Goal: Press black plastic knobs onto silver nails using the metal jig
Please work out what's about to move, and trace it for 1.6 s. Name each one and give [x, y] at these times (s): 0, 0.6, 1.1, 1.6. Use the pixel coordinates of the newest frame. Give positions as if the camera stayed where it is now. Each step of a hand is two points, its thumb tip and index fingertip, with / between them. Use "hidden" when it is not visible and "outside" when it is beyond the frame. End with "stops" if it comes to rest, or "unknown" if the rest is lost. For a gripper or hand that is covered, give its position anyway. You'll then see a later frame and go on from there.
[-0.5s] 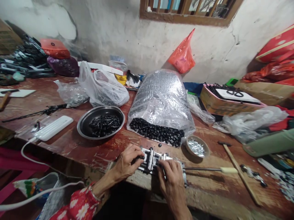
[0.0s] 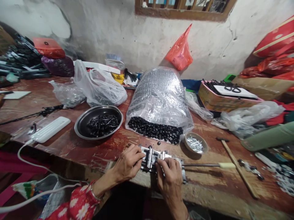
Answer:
left hand: [140, 158]/[145, 159] [141, 159]/[144, 159] [144, 150]/[147, 151] [147, 147]/[155, 150]
right hand: [159, 164]/[158, 162] [161, 165]/[158, 163] [167, 158]/[163, 157] [169, 149]/[163, 151]

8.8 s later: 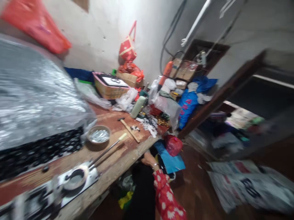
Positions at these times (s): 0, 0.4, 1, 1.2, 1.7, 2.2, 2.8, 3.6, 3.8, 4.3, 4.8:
silver nail: hidden hidden hidden hidden hidden hidden hidden hidden hidden [100, 132] [73, 151]

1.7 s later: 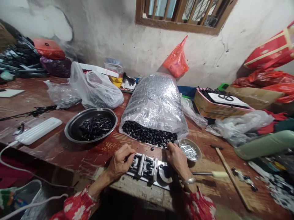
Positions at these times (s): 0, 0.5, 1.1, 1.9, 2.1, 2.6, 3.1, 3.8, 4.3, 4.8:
silver nail: hidden hidden hidden hidden hidden [191, 148] [171, 151] [187, 153] [146, 160] hidden
right hand: [169, 151]/[167, 150] [191, 150]/[187, 149] [185, 149]/[182, 149] [190, 151]/[188, 154] [190, 150]/[187, 153] [193, 149]/[191, 152] [178, 155]/[177, 159] [187, 155]/[185, 157] [150, 161]/[147, 164] [149, 164]/[147, 166]

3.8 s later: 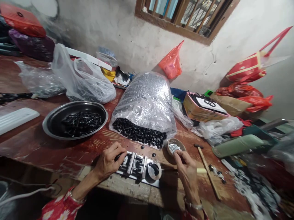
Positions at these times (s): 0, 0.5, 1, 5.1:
metal jig lever with cream handle: [176, 170] [176, 170] [176, 170] [189, 191]
silver nail: [175, 152] [136, 158] hidden hidden
left hand: [124, 152]/[127, 154] [124, 152]/[127, 153] [124, 152]/[127, 153] [130, 166]/[135, 163]
right hand: [175, 153]/[173, 155] [140, 159]/[137, 162] [139, 162]/[136, 163] [185, 194]/[184, 184]

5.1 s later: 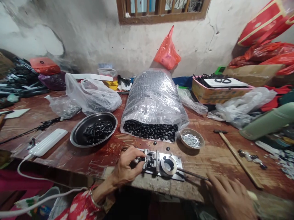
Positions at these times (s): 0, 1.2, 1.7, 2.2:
metal jig lever with cream handle: [211, 180] [205, 159] stops

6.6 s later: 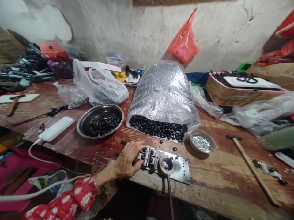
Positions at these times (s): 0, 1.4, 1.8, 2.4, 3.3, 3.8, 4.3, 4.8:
metal jig lever with cream handle: hidden hidden hidden [224, 189] [220, 165] stops
black plastic knob: [161, 141] [161, 141] [161, 141] [161, 141] [161, 141] [162, 140] [150, 142] hidden
black plastic knob: [175, 149] [175, 149] [175, 149] [175, 149] [174, 150] [175, 147] [167, 159] hidden
left hand: [141, 161]/[146, 146] [142, 161]/[149, 155] [146, 156]/[150, 156] [133, 136]/[135, 134] [136, 133]/[135, 134] [160, 142]/[163, 141] [148, 145]/[151, 143] [141, 159]/[144, 157]

